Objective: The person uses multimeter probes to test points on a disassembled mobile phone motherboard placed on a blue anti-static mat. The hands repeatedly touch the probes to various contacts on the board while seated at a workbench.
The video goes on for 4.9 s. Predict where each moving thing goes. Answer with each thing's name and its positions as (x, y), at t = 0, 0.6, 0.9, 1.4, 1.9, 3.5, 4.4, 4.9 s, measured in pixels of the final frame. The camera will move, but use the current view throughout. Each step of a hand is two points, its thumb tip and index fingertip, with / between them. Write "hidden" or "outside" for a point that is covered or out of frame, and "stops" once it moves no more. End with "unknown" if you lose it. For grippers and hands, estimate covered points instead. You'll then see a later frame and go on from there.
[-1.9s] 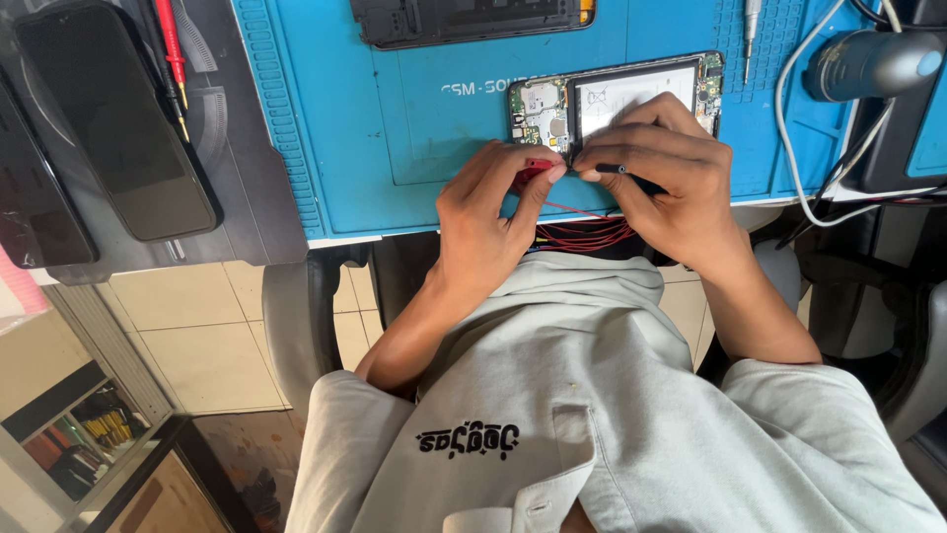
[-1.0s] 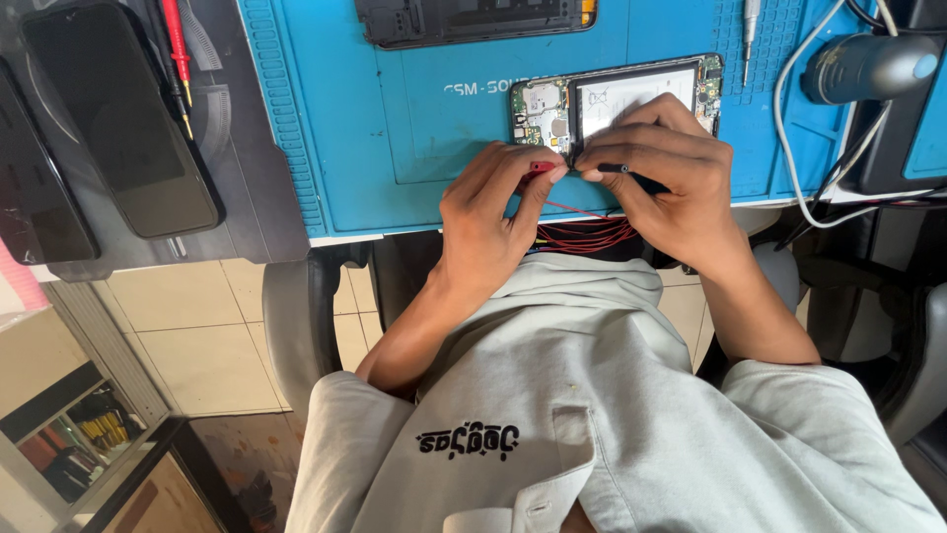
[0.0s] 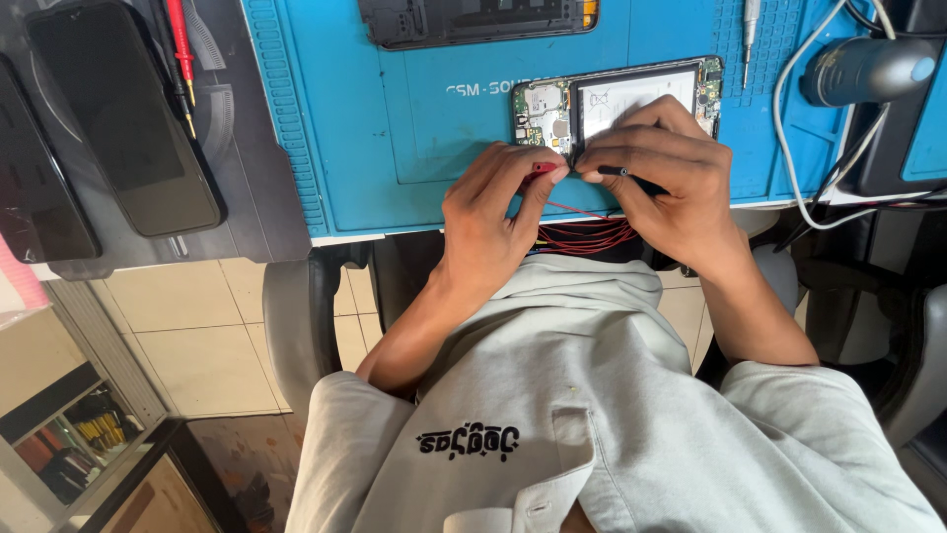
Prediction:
red test probe: (540, 169) (542, 166) (541, 166) (542, 161) (533, 141) (581, 109) (594, 94) (611, 74)
black test probe: (613, 170) (615, 169) (614, 168) (614, 164) (602, 143) (676, 71) hidden hidden
left hand: (560, 169)/(555, 160) (559, 168)/(556, 159) (560, 167)/(556, 157) (560, 167)/(555, 155) (548, 155)/(538, 140) (606, 124)/(602, 82) (616, 113)/(616, 63) (634, 95)/(634, 38)
right hand: (589, 172)/(585, 162) (589, 171)/(585, 161) (590, 169)/(586, 161) (596, 166)/(587, 159) (582, 151)/(575, 153) (655, 90)/(645, 86) (702, 0)/outside unknown

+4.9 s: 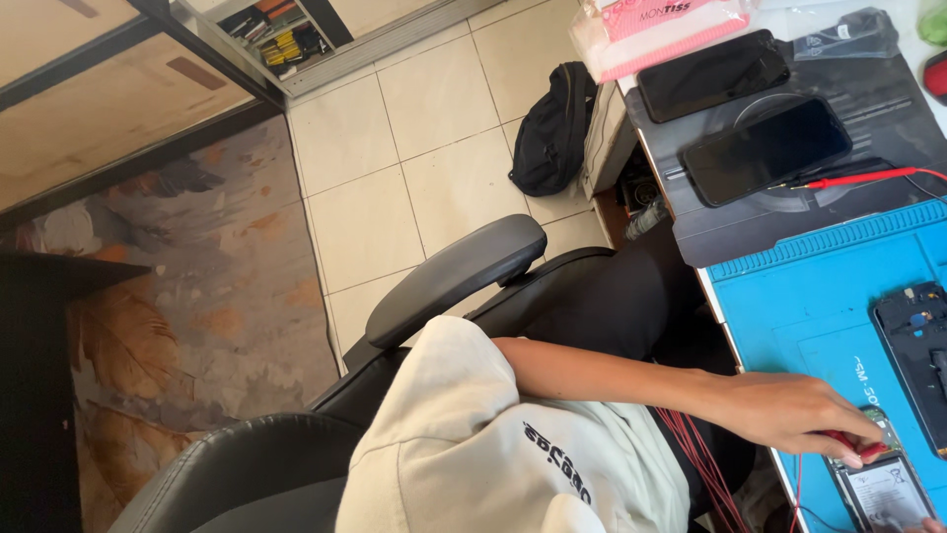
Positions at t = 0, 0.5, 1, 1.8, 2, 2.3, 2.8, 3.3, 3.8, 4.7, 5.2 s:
red test probe: (858, 447) (848, 438) (840, 449) (816, 455) (821, 464) stops
left hand: (860, 474)/(891, 456) (847, 460)/(872, 445) (844, 468)/(867, 454) (819, 469)/(826, 462) (822, 479)/(829, 473) stops

